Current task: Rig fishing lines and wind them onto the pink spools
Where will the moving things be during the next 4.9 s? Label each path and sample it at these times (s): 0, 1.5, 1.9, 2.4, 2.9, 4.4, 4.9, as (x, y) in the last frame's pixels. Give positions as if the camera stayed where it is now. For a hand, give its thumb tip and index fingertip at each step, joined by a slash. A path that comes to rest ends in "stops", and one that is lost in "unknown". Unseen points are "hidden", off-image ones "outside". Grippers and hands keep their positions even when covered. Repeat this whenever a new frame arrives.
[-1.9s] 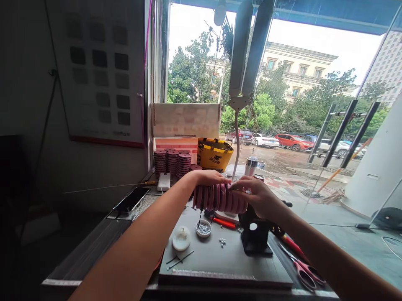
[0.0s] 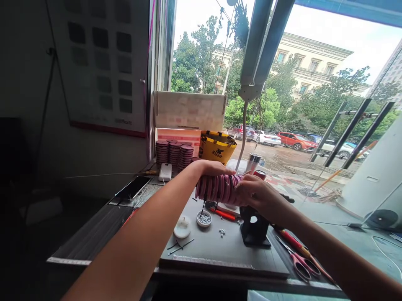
left hand: (239, 176)/(229, 181) (239, 175)/(228, 182) (238, 175)/(228, 181) (233, 170)/(226, 177) (227, 173)/(227, 175) stops
right hand: (238, 195)/(238, 200) (235, 197)/(235, 199) (236, 197)/(239, 203) (231, 233)/(222, 235) (228, 230)/(224, 230) (215, 189)/(214, 192) (215, 189)/(213, 191)

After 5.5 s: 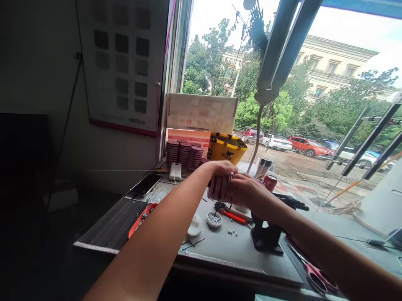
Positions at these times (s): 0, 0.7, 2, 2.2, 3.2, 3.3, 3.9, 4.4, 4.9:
left hand: (244, 173)/(239, 178) (243, 173)/(238, 178) (251, 177)/(240, 180) (253, 177)/(240, 180) (251, 175)/(239, 180) (251, 175)/(239, 180) (253, 176)/(240, 182) (252, 177)/(240, 181) (237, 170)/(240, 174)
right hand: (229, 189)/(225, 194) (229, 194)/(228, 198) (239, 233)/(232, 233) (241, 231)/(232, 232) (242, 236)/(234, 236) (242, 237)/(234, 236) (246, 236)/(241, 239) (246, 235)/(239, 240) (243, 186)/(244, 191)

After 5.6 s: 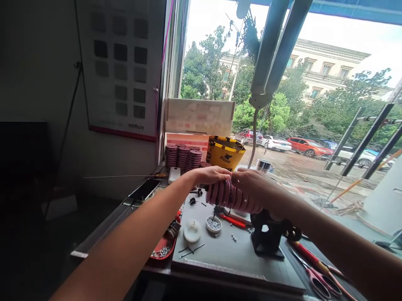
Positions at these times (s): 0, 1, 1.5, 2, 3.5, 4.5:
left hand: (230, 178)/(235, 181) (233, 168)/(230, 182) (234, 170)/(231, 184) (234, 170)/(232, 182) (247, 181)/(227, 188) (243, 172)/(228, 177)
right hand: (234, 182)/(236, 188) (216, 192)/(213, 194) (216, 192)/(212, 195) (216, 194)/(218, 200) (236, 200)/(234, 202) (233, 199)/(231, 203)

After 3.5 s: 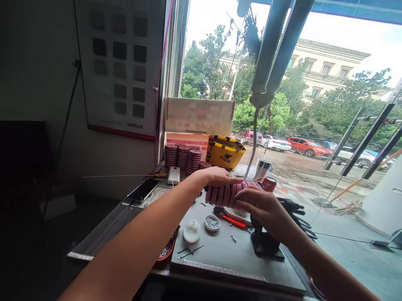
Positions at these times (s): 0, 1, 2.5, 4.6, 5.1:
left hand: (247, 181)/(226, 188) (243, 172)/(228, 177) (243, 174)/(228, 178) unknown
right hand: (236, 201)/(234, 203) (233, 199)/(231, 203) (243, 242)/(238, 247) (223, 190)/(222, 191) (222, 193)/(220, 195)

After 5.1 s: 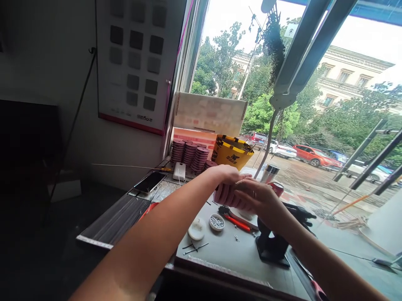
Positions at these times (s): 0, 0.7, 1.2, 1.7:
left hand: (250, 184)/(235, 184) (255, 178)/(236, 187) (255, 174)/(240, 174) (255, 176)/(240, 175)

